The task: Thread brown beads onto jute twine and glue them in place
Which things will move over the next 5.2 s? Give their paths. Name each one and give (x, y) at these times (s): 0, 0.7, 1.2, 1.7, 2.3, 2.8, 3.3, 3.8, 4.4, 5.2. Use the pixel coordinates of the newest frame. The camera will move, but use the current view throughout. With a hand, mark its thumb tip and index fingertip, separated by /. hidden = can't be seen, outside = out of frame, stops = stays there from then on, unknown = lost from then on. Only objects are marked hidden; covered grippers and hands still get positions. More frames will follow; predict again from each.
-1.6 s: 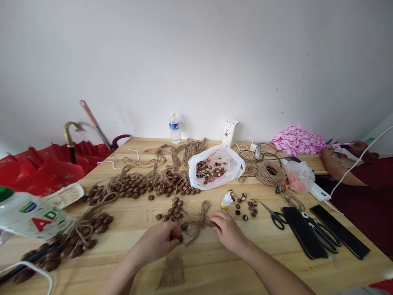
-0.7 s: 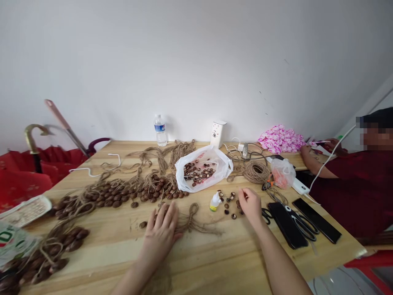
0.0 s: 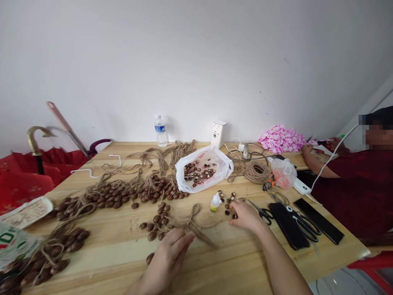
white glue bottle with yellow label: (216, 202) (216, 202) (216, 202) (216, 202) (216, 202) (216, 202) (215, 209) (210, 214) (196, 214) (202, 205)
dark brown hollow bead half: hidden hidden hidden (238, 208) (196, 239) (192, 233) (191, 231) (193, 235) (193, 236) (190, 233)
left hand: (187, 242)/(195, 238) (195, 249)/(200, 246) (195, 249)/(202, 245) (196, 241)/(201, 240) (195, 242)/(200, 234) (189, 234)/(195, 230) (188, 232)/(193, 226) (188, 233)/(195, 229) (188, 236)/(192, 236) (187, 234)/(192, 231)
right hand: (231, 222)/(230, 211) (253, 197)/(246, 195) (246, 207)/(238, 204) (236, 212)/(233, 209) (198, 243)/(190, 236) (220, 207)/(224, 191) (216, 215)/(216, 196) (205, 217)/(206, 195) (184, 229)/(192, 214) (198, 200)/(201, 199)

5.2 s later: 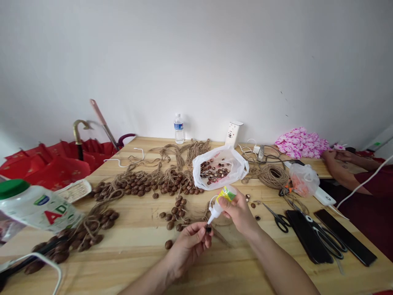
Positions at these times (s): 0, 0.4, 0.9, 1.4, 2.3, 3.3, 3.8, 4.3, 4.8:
right hand: (218, 198)/(220, 197) (216, 197)/(218, 198) (215, 198)/(218, 200) (215, 199)/(219, 202) (212, 204)/(218, 204) (212, 202)/(219, 204) (212, 202)/(219, 204) (218, 200)/(219, 198) (226, 185)/(224, 195)

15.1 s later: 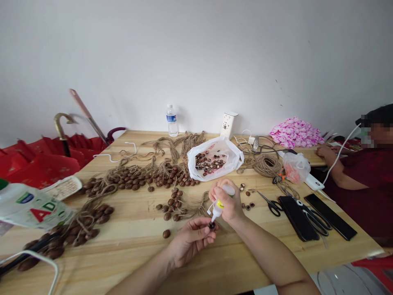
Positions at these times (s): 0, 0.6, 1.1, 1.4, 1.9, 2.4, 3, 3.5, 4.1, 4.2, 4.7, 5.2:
right hand: (216, 188)/(221, 195) (215, 189)/(222, 196) (215, 191)/(221, 197) (214, 193)/(221, 198) (213, 194)/(220, 199) (212, 196)/(218, 200) (210, 200)/(217, 202) (210, 203)/(218, 204) unknown

